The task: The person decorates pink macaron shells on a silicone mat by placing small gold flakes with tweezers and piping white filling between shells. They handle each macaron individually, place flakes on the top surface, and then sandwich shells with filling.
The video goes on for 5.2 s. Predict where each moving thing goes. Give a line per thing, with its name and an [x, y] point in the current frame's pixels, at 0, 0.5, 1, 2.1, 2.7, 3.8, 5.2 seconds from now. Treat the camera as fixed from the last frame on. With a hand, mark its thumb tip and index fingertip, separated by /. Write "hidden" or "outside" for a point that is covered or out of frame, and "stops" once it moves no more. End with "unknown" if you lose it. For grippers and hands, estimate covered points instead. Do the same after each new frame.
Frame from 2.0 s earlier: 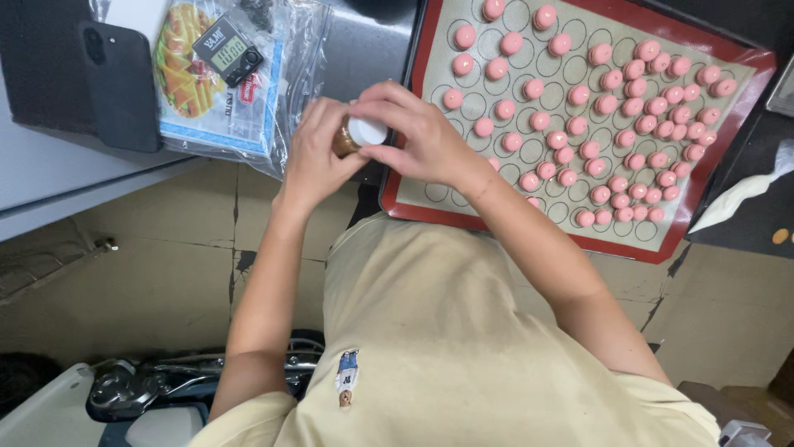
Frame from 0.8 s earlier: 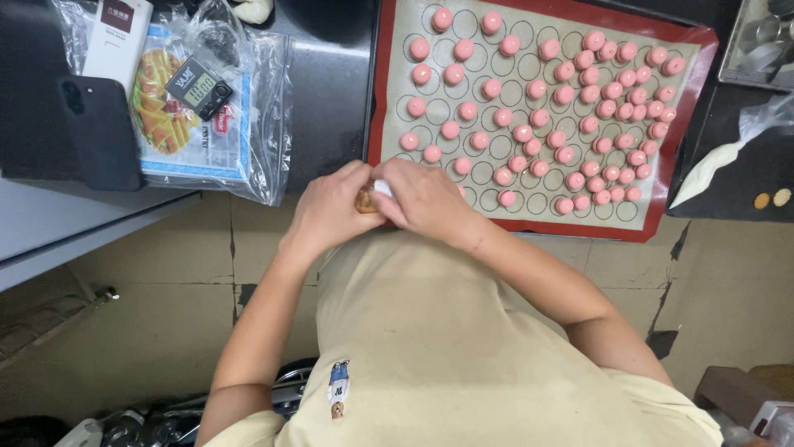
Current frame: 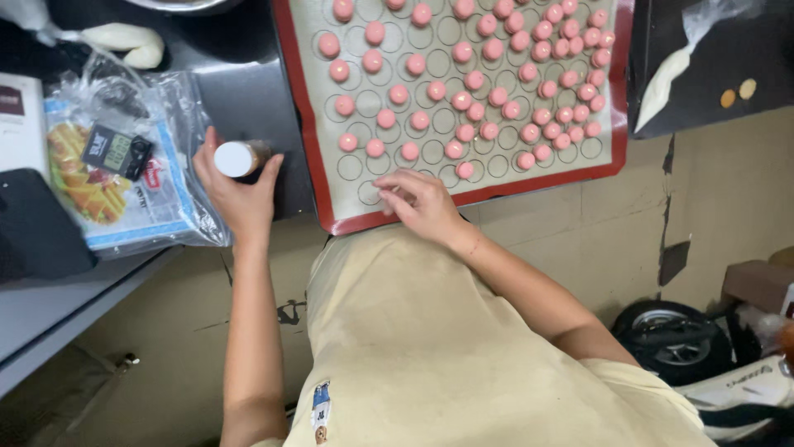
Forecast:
left hand: [278, 160]/[216, 135] [333, 277]/[331, 263] [378, 230]/[370, 246] [590, 217]/[599, 211] [733, 211]/[733, 207] outside outside
right hand: [383, 197]/[385, 197] [499, 246]/[496, 233] [559, 214]/[556, 229] [580, 251]/[575, 249] [631, 289]/[628, 286] [783, 370]/[777, 367] outside

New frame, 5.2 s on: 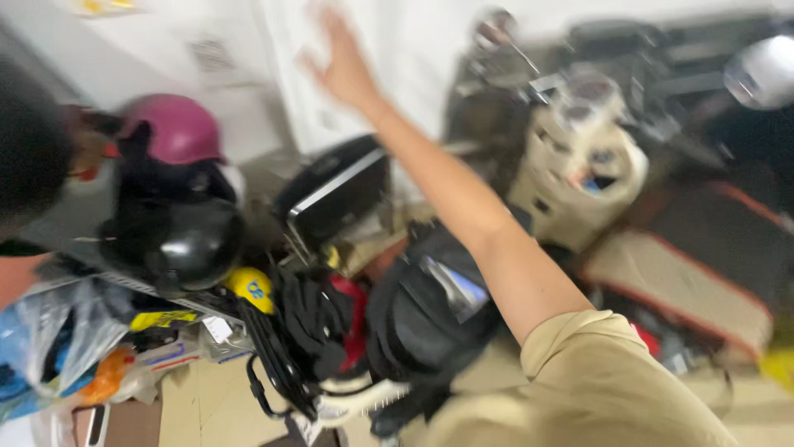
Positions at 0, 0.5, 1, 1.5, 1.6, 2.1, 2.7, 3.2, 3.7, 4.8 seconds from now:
left hand: [311, 419]/[310, 408] outside/[546, 407] outside unknown
right hand: [290, 89]/[301, 27] outside outside outside outside outside unknown

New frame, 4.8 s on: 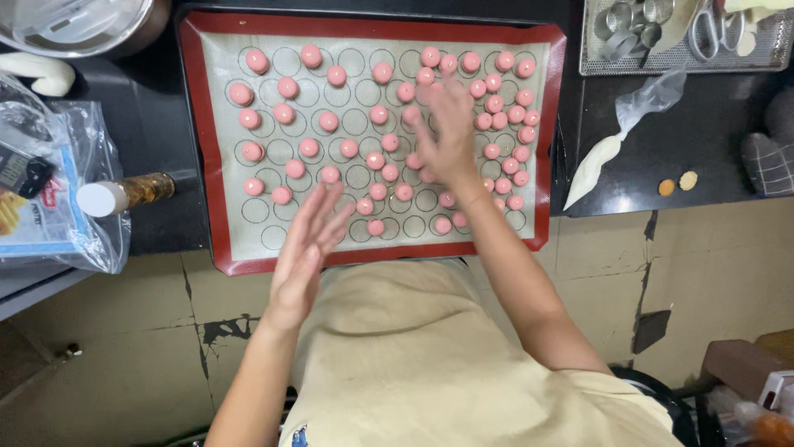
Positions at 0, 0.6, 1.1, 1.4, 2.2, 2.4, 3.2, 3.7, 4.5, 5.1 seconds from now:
black tweezers: hidden [569, 151] [569, 151] [569, 151] [621, 193] [674, 177] [651, 277] [654, 275] [657, 278] [654, 248]
pink macaron: [448, 63] [452, 63] [456, 194] [453, 195] [583, 261] [561, 256] [567, 294] [567, 292] [564, 292] [533, 254]
left hand: [313, 243]/[321, 189] [347, 204]/[353, 187] [436, 195]/[448, 179] [431, 195]/[448, 187] [552, 249]/[574, 256] [532, 250]/[562, 252] [534, 283]/[566, 270] [532, 281]/[565, 268] [535, 283]/[565, 268] [523, 263]/[528, 224]
right hand: [419, 120]/[419, 90] [445, 77]/[451, 43] [499, 194]/[519, 154] [549, 152]/[560, 146] [633, 207]/[622, 186] [677, 196]/[672, 174] [649, 295]/[650, 263] [652, 291]/[648, 259] [654, 294]/[650, 263] [662, 263]/[657, 227]

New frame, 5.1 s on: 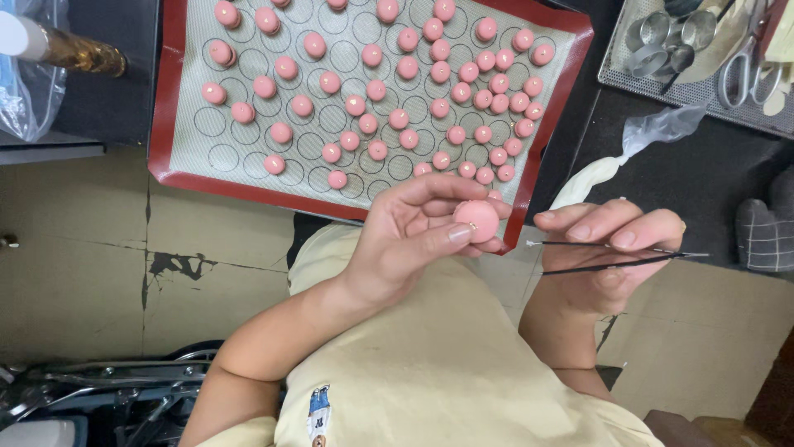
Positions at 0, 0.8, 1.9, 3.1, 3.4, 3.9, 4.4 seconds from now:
black tweezers: [614, 255] [595, 232] [517, 212] [366, 176] [397, 135] [411, 124] [366, 141]
pink macaron: [475, 221] [442, 220] [353, 174] [188, 141] stops
left hand: [462, 230]/[483, 192] [428, 224]/[447, 193] [335, 189]/[334, 158] [212, 203]/[211, 201] [82, 232]/[80, 244] [121, 201]/[127, 208] [226, 103]/[218, 73]
right hand: [617, 274]/[625, 235] [599, 248]/[611, 210] [509, 233]/[526, 189] [351, 203]/[359, 166] [376, 154]/[392, 121] [393, 137]/[418, 113] [357, 159]/[379, 128]

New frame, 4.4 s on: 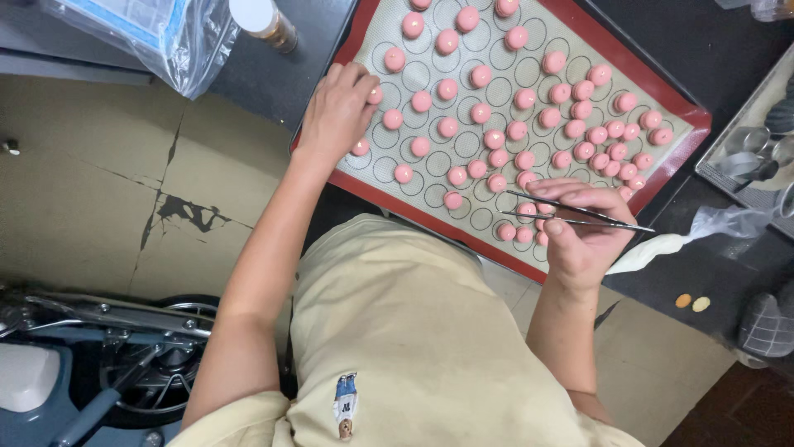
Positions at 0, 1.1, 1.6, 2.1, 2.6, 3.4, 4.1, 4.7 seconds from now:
black tweezers: [578, 215] [592, 268] [605, 270] [602, 281] [610, 292] [614, 290] [605, 325] [616, 314]
pink macaron: [373, 94] [491, 244] [498, 252] [496, 248] [495, 259] [499, 280] stops
left hand: [372, 105]/[378, 76] [497, 262]/[487, 222] [511, 269]/[496, 232] [508, 267]/[495, 228] [505, 273]/[495, 237] [511, 287]/[501, 254] [513, 292]/[497, 256] [514, 294]/[502, 254]
right hand: [549, 221]/[572, 198] [568, 280]/[591, 248] [585, 287]/[604, 251] [579, 296]/[599, 260] [581, 304]/[605, 267] [602, 305]/[629, 274] [583, 332]/[626, 304] [590, 325]/[635, 298]

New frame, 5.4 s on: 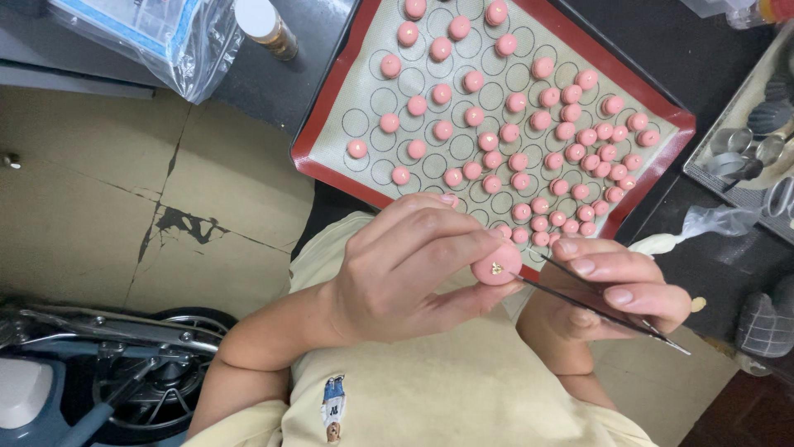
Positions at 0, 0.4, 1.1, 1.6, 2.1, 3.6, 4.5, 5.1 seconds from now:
black tweezers: [604, 308] [604, 311] [601, 299] [599, 302] [619, 265] [651, 238] [566, 203] [582, 236]
pink macaron: [496, 263] [496, 265] [497, 268] [491, 254] [397, 128] [365, 112] stops
pink macaron: [443, 129] [443, 129] [443, 129] [443, 129] [443, 129] [443, 129] [443, 129] [520, 183]
left hand: [510, 277]/[496, 236] [509, 280]/[495, 235] [509, 279]/[499, 244] [511, 276]/[489, 233] [402, 148]/[391, 122] [235, 180]/[238, 181] [413, 172]/[416, 149] [518, 205]/[510, 167]
right hand: [589, 313]/[629, 286] [581, 314]/[627, 289] [584, 305]/[628, 277] [581, 319]/[609, 281] [615, 277]/[628, 245] [644, 245]/[651, 229] [548, 205]/[560, 195] [564, 242]/[584, 229]

